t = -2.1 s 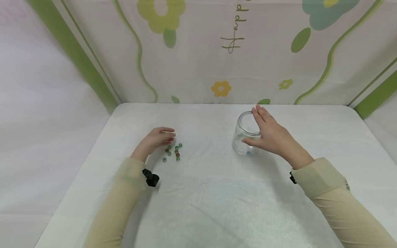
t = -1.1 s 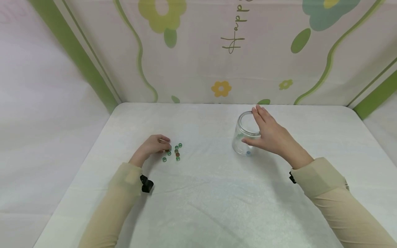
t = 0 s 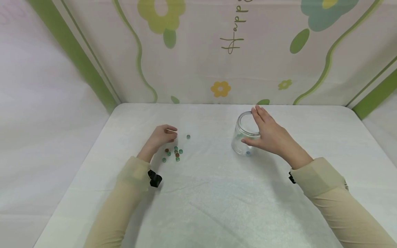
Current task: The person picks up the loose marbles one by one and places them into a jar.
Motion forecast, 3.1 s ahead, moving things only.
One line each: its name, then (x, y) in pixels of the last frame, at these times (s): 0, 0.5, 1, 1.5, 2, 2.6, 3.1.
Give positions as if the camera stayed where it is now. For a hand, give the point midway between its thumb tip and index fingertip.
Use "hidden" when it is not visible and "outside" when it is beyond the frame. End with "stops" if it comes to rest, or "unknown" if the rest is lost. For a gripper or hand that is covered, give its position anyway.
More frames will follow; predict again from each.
left hand: (176, 133) (181, 136) (181, 139) (175, 139) (167, 144) (167, 147) unknown

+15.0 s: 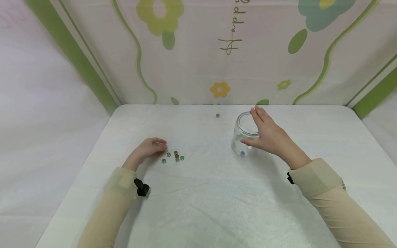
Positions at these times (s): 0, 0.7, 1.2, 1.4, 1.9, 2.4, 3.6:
green glass marble: (169, 154) (169, 154) (169, 154) (168, 154) (169, 153) (170, 148) (181, 131)
left hand: (165, 145) (166, 149) (167, 150) (168, 150) (169, 151) (169, 143) (178, 127)

